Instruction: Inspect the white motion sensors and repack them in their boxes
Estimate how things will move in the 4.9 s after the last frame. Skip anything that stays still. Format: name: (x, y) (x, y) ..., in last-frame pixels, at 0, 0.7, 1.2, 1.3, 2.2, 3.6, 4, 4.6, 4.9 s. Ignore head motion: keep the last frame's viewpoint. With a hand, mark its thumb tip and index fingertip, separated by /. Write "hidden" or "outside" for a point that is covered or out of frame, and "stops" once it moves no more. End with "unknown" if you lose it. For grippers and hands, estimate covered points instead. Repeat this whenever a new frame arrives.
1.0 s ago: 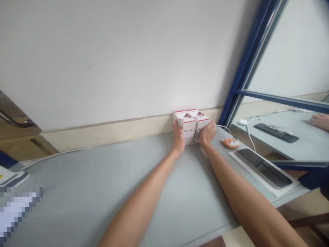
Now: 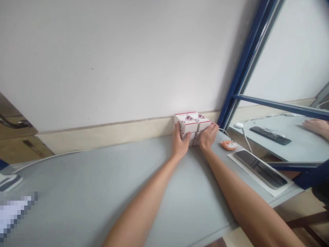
white and red sensor box: (187, 121) (185, 122) (138, 147) (135, 149) (141, 159) (145, 159) (149, 163) (138, 159) (141, 153)
left hand: (190, 132)/(178, 122) (137, 149)/(138, 145) (135, 148)/(141, 144) (132, 146)/(137, 141) (150, 164)/(140, 145) (139, 163)/(150, 153) (146, 166)/(151, 161) (152, 168)/(145, 153) (145, 160)/(140, 157)
right hand: (213, 125)/(210, 123) (179, 135)/(179, 124) (151, 147)/(154, 137) (148, 152)/(150, 142) (155, 153)/(154, 152) (164, 141)/(158, 139) (161, 143)/(156, 140) (155, 159)/(144, 154) (158, 147)/(157, 147)

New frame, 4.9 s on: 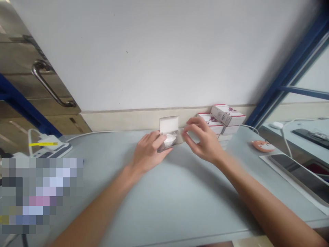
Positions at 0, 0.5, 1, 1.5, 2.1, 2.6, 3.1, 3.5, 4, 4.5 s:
white and red sensor box: (169, 138) (172, 141) (156, 143) (138, 141) stops
white motion sensor: (170, 140) (175, 141) (194, 126) (187, 134) (180, 149) (176, 149) (166, 145) (170, 150) (184, 159) (184, 165)
clear plastic bag: (170, 139) (175, 141) (196, 124) (187, 135) (184, 143) (204, 119) (178, 137) stops
left hand: (169, 146)/(165, 142) (171, 149)/(173, 140) (156, 146)/(158, 126) (161, 135)/(164, 131) (175, 143)/(181, 144) (175, 150)/(177, 145) (161, 141)/(171, 138) (166, 145)/(177, 141) (177, 152)/(188, 153) (180, 156)/(189, 156)
right hand: (186, 135)/(184, 134) (179, 136)/(181, 137) (210, 115)/(213, 119) (197, 125)/(195, 126) (189, 126)/(188, 126) (215, 117)/(212, 113) (183, 136)/(179, 136) (179, 132)/(185, 146) (228, 102)/(223, 112) (250, 96)/(241, 109)

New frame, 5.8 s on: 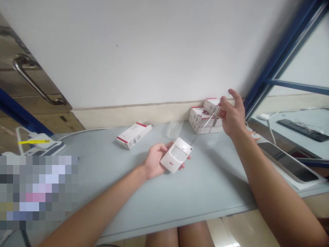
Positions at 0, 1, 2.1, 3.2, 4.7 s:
white motion sensor: (176, 155) (162, 144) stops
clear plastic bag: (174, 130) hidden (186, 119) (181, 122) (167, 123)
left hand: (169, 150)/(180, 146) (157, 140)/(166, 135) (155, 139)/(163, 134) (158, 141)/(167, 137) (160, 137)/(163, 135)
right hand: (221, 97)/(229, 91) (173, 129)/(169, 129) (201, 113)/(199, 112) (197, 115)/(193, 112) (174, 132)/(169, 130)

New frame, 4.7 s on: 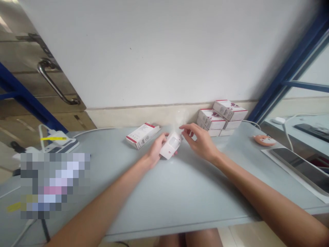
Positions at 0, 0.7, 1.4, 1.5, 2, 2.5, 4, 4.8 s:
white motion sensor: (170, 146) (171, 141) (177, 136) (177, 134) (178, 135) (177, 137) (162, 132) (169, 134)
clear plastic bag: (177, 125) (181, 122) (179, 129) (178, 129) (179, 132) (178, 135) (163, 132) (169, 134)
left hand: (169, 138)/(171, 136) (171, 133)/(171, 133) (175, 140)/(174, 133) (175, 142)/(176, 136) (177, 150)/(175, 139) (178, 145)/(176, 138) (160, 126)/(159, 127) (170, 132)/(166, 127)
right hand: (184, 134)/(178, 131) (179, 132)/(178, 137) (179, 145)/(179, 143) (179, 143)/(178, 139) (179, 147)/(177, 142) unknown

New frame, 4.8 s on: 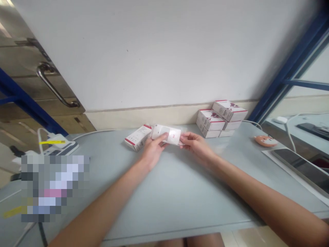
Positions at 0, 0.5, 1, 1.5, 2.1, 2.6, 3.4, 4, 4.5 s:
white and red sensor box: (138, 137) (138, 137) (138, 137) (138, 137) (138, 137) (138, 137) (138, 137) (166, 136) (165, 137)
white motion sensor: (167, 135) (172, 135) (171, 137) (173, 141) (175, 130) (166, 141) (168, 136) (183, 120) (181, 125)
clear plastic bag: (167, 135) (172, 135) (172, 137) (174, 141) (176, 130) (166, 141) (168, 135) (184, 118) (183, 122)
left hand: (168, 134)/(165, 129) (173, 144)/(166, 127) (173, 141)/(168, 134) (167, 135)/(173, 133) (171, 135)/(174, 133) (161, 129)/(163, 133) (155, 125)/(160, 134) (167, 143)/(167, 126) (169, 143)/(168, 130)
right hand: (179, 137)/(181, 138) (183, 138)/(184, 137) (185, 132)/(187, 136) (186, 131)/(188, 136) (188, 126)/(190, 133) (177, 148)/(179, 150) (174, 146)/(171, 132) (182, 132)/(188, 123) (181, 136)/(183, 128)

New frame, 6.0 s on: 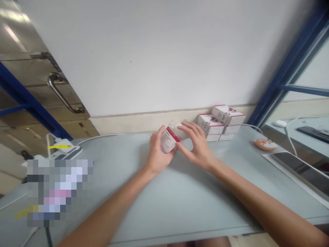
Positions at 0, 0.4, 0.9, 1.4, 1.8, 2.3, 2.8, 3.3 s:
white and red sensor box: (169, 140) (179, 146) (178, 150) (178, 150) (178, 151) (174, 152) (170, 141) (162, 144)
left hand: (176, 147)/(165, 127) (181, 152)/(168, 128) (179, 151)/(173, 139) (176, 145)/(164, 131) (177, 147)/(170, 134) (175, 144)/(174, 140) (157, 133)/(154, 132) (168, 155)/(172, 142)
right hand: (178, 143)/(178, 128) (184, 138)/(189, 123) (183, 143)/(185, 128) (184, 143)/(180, 138) (185, 139)/(183, 137) (184, 139)/(181, 141) (175, 151)/(179, 135) (197, 133)/(197, 123)

